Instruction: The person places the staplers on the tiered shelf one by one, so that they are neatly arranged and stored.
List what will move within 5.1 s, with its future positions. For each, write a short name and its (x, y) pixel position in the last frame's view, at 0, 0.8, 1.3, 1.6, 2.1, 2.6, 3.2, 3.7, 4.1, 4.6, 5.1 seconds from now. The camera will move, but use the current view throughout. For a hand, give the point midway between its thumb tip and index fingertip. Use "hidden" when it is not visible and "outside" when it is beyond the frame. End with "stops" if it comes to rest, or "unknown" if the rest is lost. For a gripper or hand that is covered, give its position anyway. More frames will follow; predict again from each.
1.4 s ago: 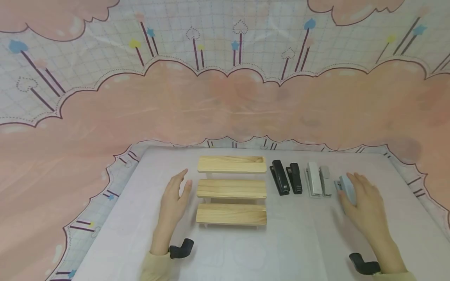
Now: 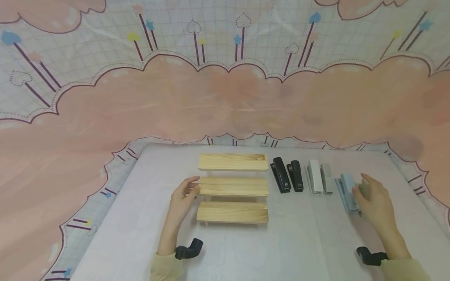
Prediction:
pale green stapler: (365, 192) (365, 192) (367, 195) (367, 195) (367, 195) (367, 195) (373, 192) (371, 183) (360, 169) (341, 158) (320, 152)
right hand: (354, 180) (364, 187) (365, 188) (366, 188) (367, 189) (368, 189) (374, 185) (369, 175) (358, 162) (338, 151) (316, 144)

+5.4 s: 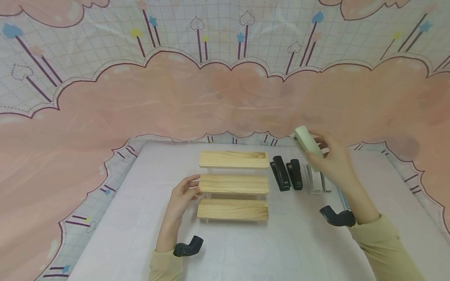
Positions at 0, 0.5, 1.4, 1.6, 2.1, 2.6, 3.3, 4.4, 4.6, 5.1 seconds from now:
pale green stapler: (309, 146) (287, 140) (248, 141) (241, 140) (223, 143) (212, 149) (211, 153) stops
right hand: (303, 141) (282, 137) (243, 139) (235, 139) (218, 141) (206, 146) (205, 150) (206, 150) (207, 147) (218, 140)

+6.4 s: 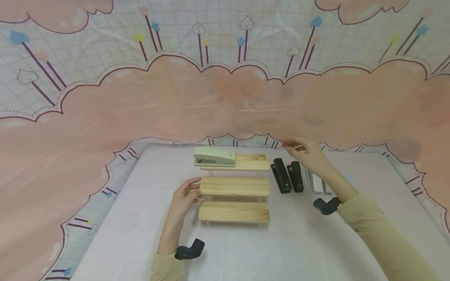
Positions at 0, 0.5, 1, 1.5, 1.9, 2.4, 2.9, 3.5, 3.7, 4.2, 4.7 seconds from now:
right hand: (278, 144) (300, 149) (323, 158) (336, 167) (347, 174) (351, 179) (349, 184) stops

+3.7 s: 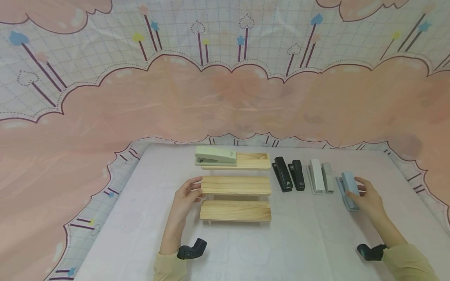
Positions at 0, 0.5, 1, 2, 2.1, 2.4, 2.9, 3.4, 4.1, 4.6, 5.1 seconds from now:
light blue stapler: (349, 190) (350, 191) (349, 190) (351, 182) (350, 181) (347, 178) (340, 173) (330, 167) (315, 161) (302, 156) (290, 153)
right hand: (348, 185) (348, 185) (348, 185) (349, 176) (348, 175) (345, 171) (338, 166) (328, 161) (312, 155) (299, 154) (287, 150)

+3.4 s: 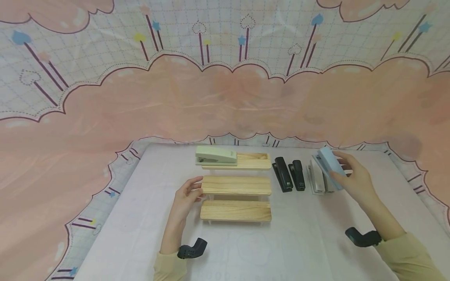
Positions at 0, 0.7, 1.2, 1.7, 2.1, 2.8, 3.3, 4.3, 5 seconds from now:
light blue stapler: (330, 167) (315, 161) (302, 157) (291, 153) (279, 154) (265, 157) (261, 157) stops
right hand: (329, 161) (312, 155) (299, 154) (287, 150) (276, 150) (262, 153) (255, 153) (252, 151) (258, 149)

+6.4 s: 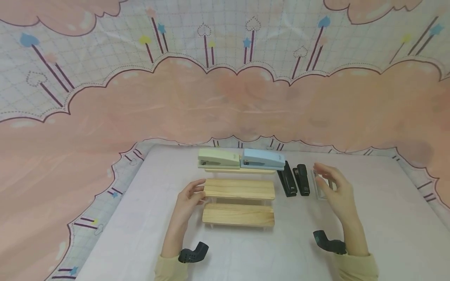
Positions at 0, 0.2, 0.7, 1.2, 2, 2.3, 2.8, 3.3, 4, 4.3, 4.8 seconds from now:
right hand: (311, 171) (319, 171) (332, 175) (335, 178) (331, 179) (332, 180) (335, 181) (338, 179) (340, 173) stops

